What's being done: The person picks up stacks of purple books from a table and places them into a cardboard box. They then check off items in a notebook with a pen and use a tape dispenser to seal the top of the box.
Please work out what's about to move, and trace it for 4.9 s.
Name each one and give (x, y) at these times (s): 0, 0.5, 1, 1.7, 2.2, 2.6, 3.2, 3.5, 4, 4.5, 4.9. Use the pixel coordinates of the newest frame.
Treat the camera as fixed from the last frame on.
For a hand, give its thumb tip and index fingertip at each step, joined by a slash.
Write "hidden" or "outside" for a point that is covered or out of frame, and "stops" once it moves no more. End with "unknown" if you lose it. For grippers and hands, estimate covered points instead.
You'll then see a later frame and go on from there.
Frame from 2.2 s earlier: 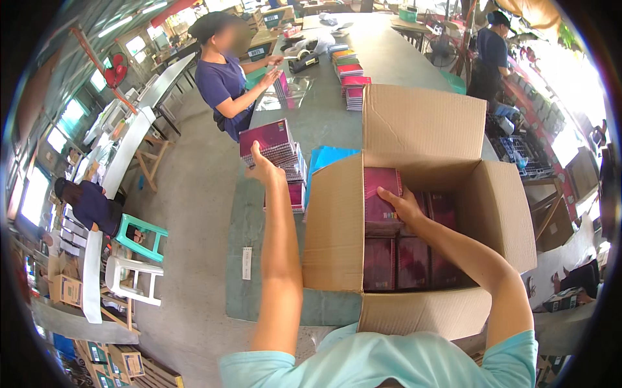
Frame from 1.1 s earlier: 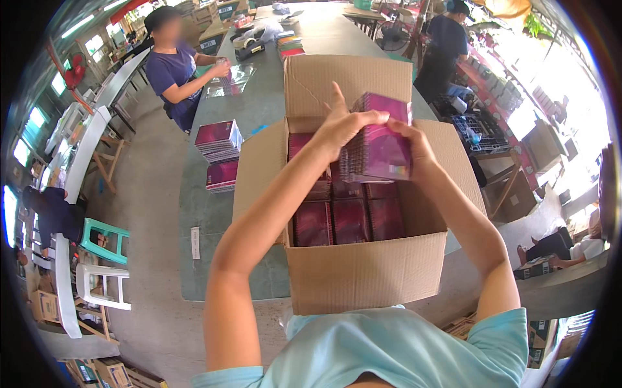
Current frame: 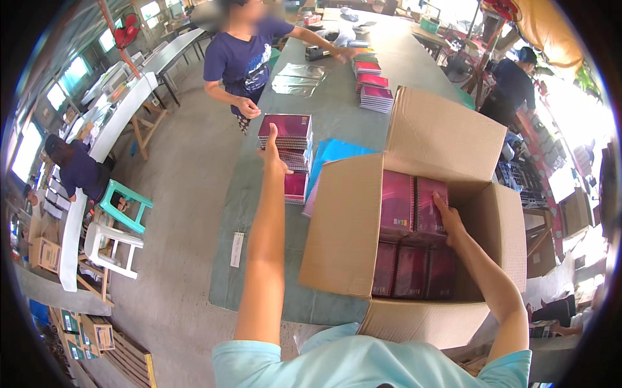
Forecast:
stack of purple spiral notebooks: (286, 130) (274, 166) (326, 262) (396, 264) stops
stack of purple spiral notebooks: (294, 186) (294, 186) (294, 186) (294, 186) (294, 186) (276, 184) (471, 261) (422, 268) (427, 270) stops
stack of purple spiral notebooks: (292, 150) (292, 150) (292, 150) (292, 150) (292, 150) (292, 150) (292, 150) (292, 150) (292, 150) (313, 141) (303, 134)
left hand: (275, 126)/(266, 148) (245, 170)/(254, 154) (220, 254)/(250, 153) (231, 244)/(229, 194) (279, 187)/(261, 207) (267, 194)/(263, 182) (400, 308)/(349, 208) (306, 250)/(268, 193) (284, 154)/(276, 169) (309, 140)/(289, 156) (286, 134)/(292, 127)
right hand: (436, 194)/(429, 207) (433, 195)/(427, 207) (452, 271)/(435, 171) (397, 256)/(384, 263) (402, 274)/(419, 264) (422, 276)/(428, 259) (471, 232)/(452, 236) (419, 283)/(426, 275) (446, 271)/(453, 253) (456, 269)/(460, 242) (459, 254)/(461, 226)

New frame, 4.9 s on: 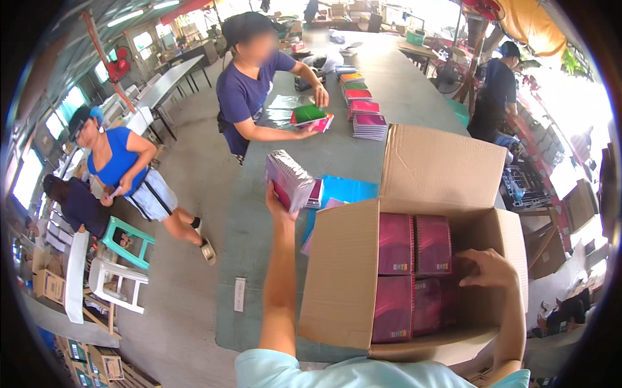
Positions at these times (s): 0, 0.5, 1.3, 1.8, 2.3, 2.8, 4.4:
stack of purple spiral notebooks: (290, 180) (466, 244) (451, 244) (459, 248) stops
stack of purple spiral notebooks: (313, 193) (313, 193) (313, 193) (315, 187) (288, 190) (532, 320) hidden
left hand: (272, 180)/(279, 170) (393, 259)/(350, 161) (295, 209)/(277, 218) (322, 187)/(296, 183) (272, 188)/(252, 174) (469, 358)/(450, 265) (288, 337)/(282, 311)
right hand: (461, 287)/(462, 256) (475, 261)/(482, 196) (451, 266)/(454, 237) (458, 275)/(462, 243) (468, 271)/(463, 242) (521, 294)/(532, 238) outside

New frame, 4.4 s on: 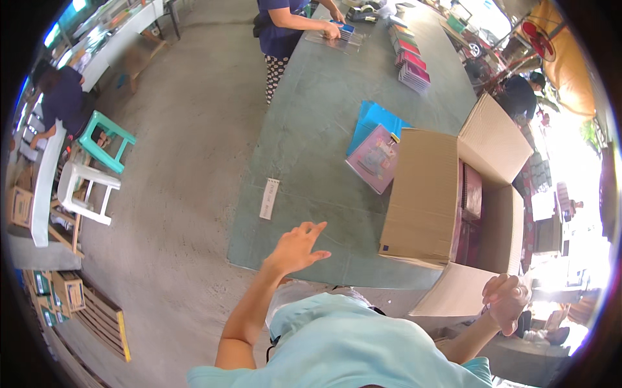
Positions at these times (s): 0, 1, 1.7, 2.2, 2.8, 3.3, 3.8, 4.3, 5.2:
pink spiral logbook: (375, 158) (270, 86) (524, 350) (532, 293) (508, 306) (539, 271) (501, 255) (463, 253) (478, 252)
large cardboard box: (462, 209) (462, 209) (462, 209) (462, 209) (462, 209) (462, 209) (504, 231) (514, 243) (514, 243)
blue and red pen: hidden hidden hidden hidden (487, 192) (539, 264) (511, 254) (466, 252) (496, 248)
left hand: (329, 252)/(324, 221) (251, 110)/(270, 98) (503, 351)/(526, 312) (517, 301)/(528, 271) (501, 345)/(491, 342) (531, 291)/(528, 283) (536, 262)/(546, 251) (463, 277)/(471, 260) (465, 291)/(474, 276)
right hand: (505, 339)/(518, 288) (476, 353)/(478, 339) (478, 283)/(479, 279) (488, 221)/(488, 218) (487, 193)/(487, 192) (545, 268)/(533, 246) (506, 258)/(504, 249) (465, 251)/(458, 247) (496, 242)/(488, 247)

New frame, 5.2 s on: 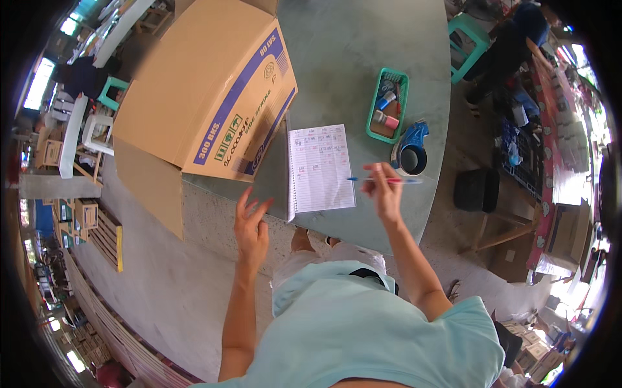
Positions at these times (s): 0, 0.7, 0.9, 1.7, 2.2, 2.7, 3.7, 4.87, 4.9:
large cardboard box: (206, 102) (206, 102) (206, 102) (206, 102) (206, 102) (206, 102) (170, 83) (190, 90) (191, 89)
blue and red pen: (385, 180) (341, 188) (337, 187) (330, 190) (401, 235) (414, 121) (263, 57) (194, 116) (194, 115)
left hand: (263, 221)/(265, 194) (293, 212)/(289, 204) (294, 211)/(292, 204) (299, 214)/(296, 215) (300, 211)/(293, 195) (338, 221)/(336, 185) (177, 159)/(154, 128) (155, 53)/(185, 38) (159, 50)/(189, 31)
right hand: (377, 164)/(364, 172) (314, 176)/(320, 181) (312, 173)/(325, 183) (314, 173)/(325, 186) (401, 218)/(389, 221) (409, 139)/(417, 123) (237, 55)/(240, 35) (189, 128)/(201, 97) (190, 129)/(204, 98)

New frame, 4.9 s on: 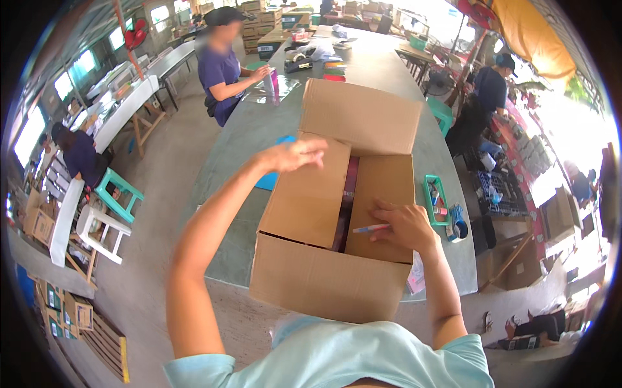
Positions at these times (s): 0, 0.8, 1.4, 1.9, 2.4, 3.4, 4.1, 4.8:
large cardboard box: (342, 207) (335, 220) stops
blue and red pen: (370, 228) (437, 203) (460, 158) (334, 155) (382, 342) (380, 155) (370, 198) (388, 164)
pink ink stamp: (439, 210) (439, 210) (448, 160) (343, 155) (398, 336) (352, 144) (374, 201) (353, 150)
small gray stamp cap: hidden hidden hidden (324, 159) (323, 169) (310, 182) stops
left hand: (324, 164)/(327, 150) (304, 184)/(316, 170) (339, 162)/(343, 156) (319, 156)/(334, 161) (321, 170)/(335, 166) (310, 187)/(316, 176) stops
right hand: (374, 239)/(377, 214) (435, 213)/(438, 207) (437, 167)/(438, 154) (337, 167)/(346, 153) (398, 337)/(398, 327) (346, 164)/(350, 151) (384, 189)/(372, 187) (372, 153)/(363, 153)

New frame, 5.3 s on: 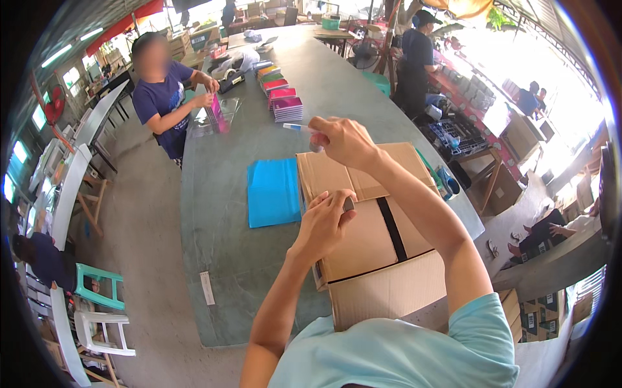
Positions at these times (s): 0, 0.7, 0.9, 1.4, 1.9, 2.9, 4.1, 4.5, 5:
blue and red pen: (301, 129) (348, 142) (339, 162) (353, 120) (337, 127) (342, 118) (336, 128) stops
pink ink stamp: (319, 141) (345, 167) (339, 180) (351, 203) (355, 216) stops
small gray stamp cap: (348, 204) (321, 186) (327, 189) hidden hidden hidden hidden hidden hidden
left hand: (350, 212)/(351, 198) (323, 185)/(330, 179) (319, 185)/(336, 180) (340, 195)/(346, 196) (354, 201)/(347, 209) stops
right hand: (318, 138)/(318, 130) (349, 154)/(345, 149) (341, 177)/(341, 167) (348, 98)/(328, 116) (306, 133)/(323, 138) (312, 127)/(324, 133) (304, 127)/(314, 139) stops

